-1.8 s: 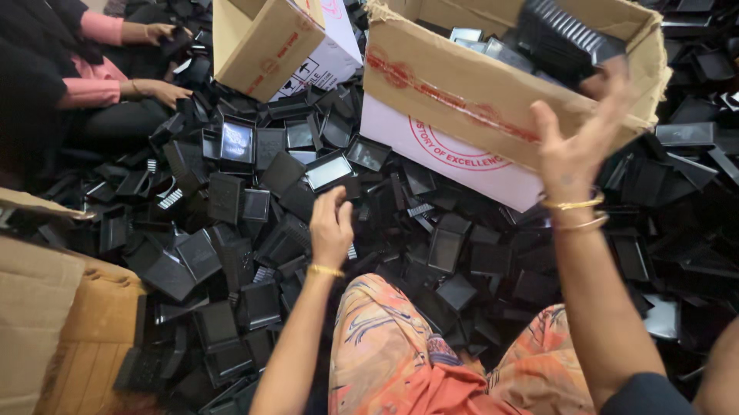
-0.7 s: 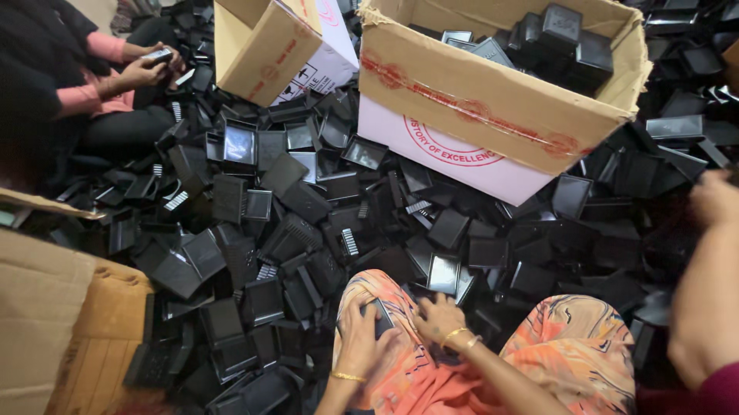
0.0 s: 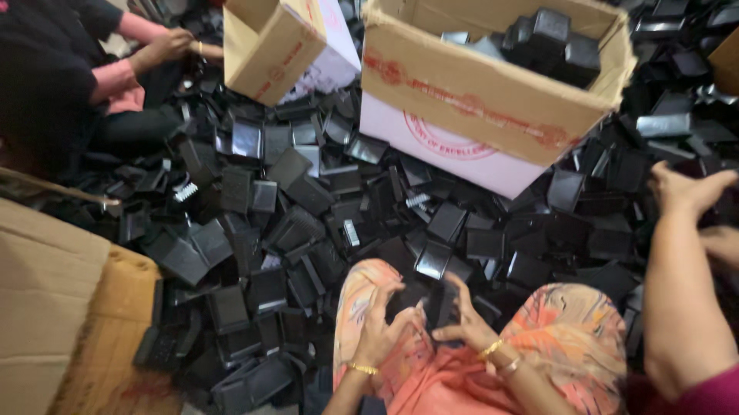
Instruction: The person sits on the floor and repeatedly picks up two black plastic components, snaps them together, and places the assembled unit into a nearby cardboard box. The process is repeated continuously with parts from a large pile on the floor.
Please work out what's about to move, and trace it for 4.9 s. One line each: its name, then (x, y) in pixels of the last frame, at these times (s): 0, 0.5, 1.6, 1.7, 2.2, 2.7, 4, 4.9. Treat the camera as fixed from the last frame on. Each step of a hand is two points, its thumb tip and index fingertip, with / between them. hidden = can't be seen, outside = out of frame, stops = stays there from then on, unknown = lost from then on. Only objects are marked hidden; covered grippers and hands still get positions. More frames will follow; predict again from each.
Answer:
black plastic case half: (404, 304) (425, 297) (554, 76) stops
black plastic case half: (443, 307) (438, 290) hidden hidden hidden hidden hidden hidden
black plastic case half: (309, 196) (309, 196) (311, 200) (312, 195) (321, 180) (424, 270) hidden hidden
black plastic case half: hidden hidden (438, 268) (432, 263) (464, 280) (448, 269) hidden hidden
black plastic case half: hidden hidden hidden hidden hidden hidden (358, 186) (422, 258)
black plastic case half: hidden hidden hidden hidden hidden hidden (451, 204) (466, 271)
left hand: (412, 312)/(402, 287) (439, 337)/(421, 292) (348, 191)/(352, 178) (340, 186)/(344, 176) (332, 175)/(329, 162) (430, 297)/(431, 261) (376, 202)/(372, 177) (419, 246)/(425, 233)
right hand: (434, 336)/(445, 273) (423, 324)/(441, 256) (416, 286)/(430, 267) (426, 288)/(433, 267) (467, 286)/(489, 255) (447, 299)/(448, 243) (439, 221)/(446, 199) (480, 276)/(482, 240)

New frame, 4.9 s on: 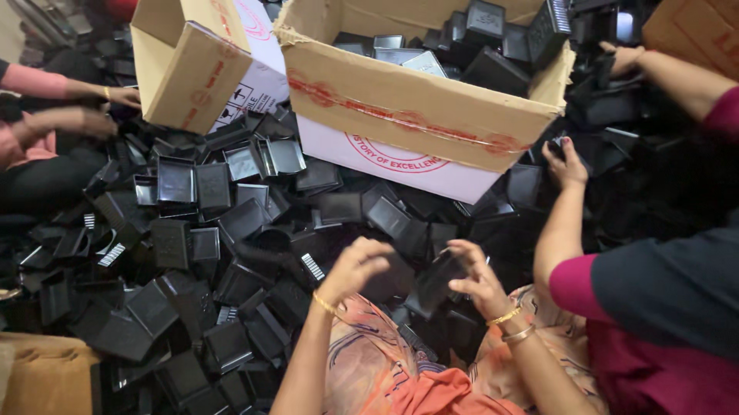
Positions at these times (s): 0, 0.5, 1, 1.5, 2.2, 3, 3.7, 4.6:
black plastic case half: (390, 277) (412, 287) (412, 294) (424, 278) hidden hidden hidden hidden
black plastic case half: hidden hidden hidden hidden hidden (326, 267) (327, 296) (326, 329)
black plastic case half: hidden hidden hidden hidden hidden (416, 264) (451, 212) hidden
left hand: (386, 265)/(390, 249) (429, 317)/(413, 272) (426, 329)/(416, 278) (412, 297)/(398, 267) (327, 306)/(314, 288) (332, 277)/(323, 264) (318, 293)/(296, 271) (303, 316)/(305, 309)
right hand: (451, 288)/(449, 248) (428, 306)/(437, 248) (426, 324)/(432, 256) (444, 274)/(438, 244) (457, 126)/(479, 98) (430, 278)/(425, 264) (432, 251)/(458, 208) (369, 297)/(374, 266)

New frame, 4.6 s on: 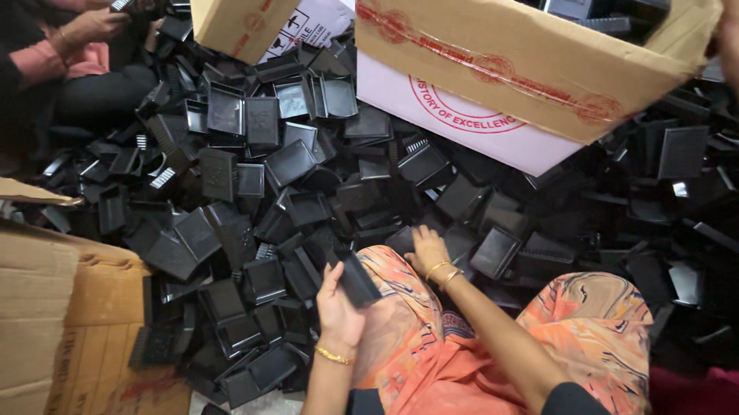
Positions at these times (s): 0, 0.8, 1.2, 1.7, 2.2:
black plastic case half: (358, 281) (402, 275) (403, 281) (425, 257) hidden
black plastic case half: (406, 242) (417, 278) (417, 284) hidden hidden
left hand: (337, 265)/(339, 258) (406, 287)/(389, 256) (410, 295)/(391, 265) (415, 287)/(406, 254) (257, 323)/(237, 319)
right hand: (401, 255)/(410, 226) (423, 270)/(408, 241) (419, 273)/(402, 246) (448, 251)/(438, 222) unknown

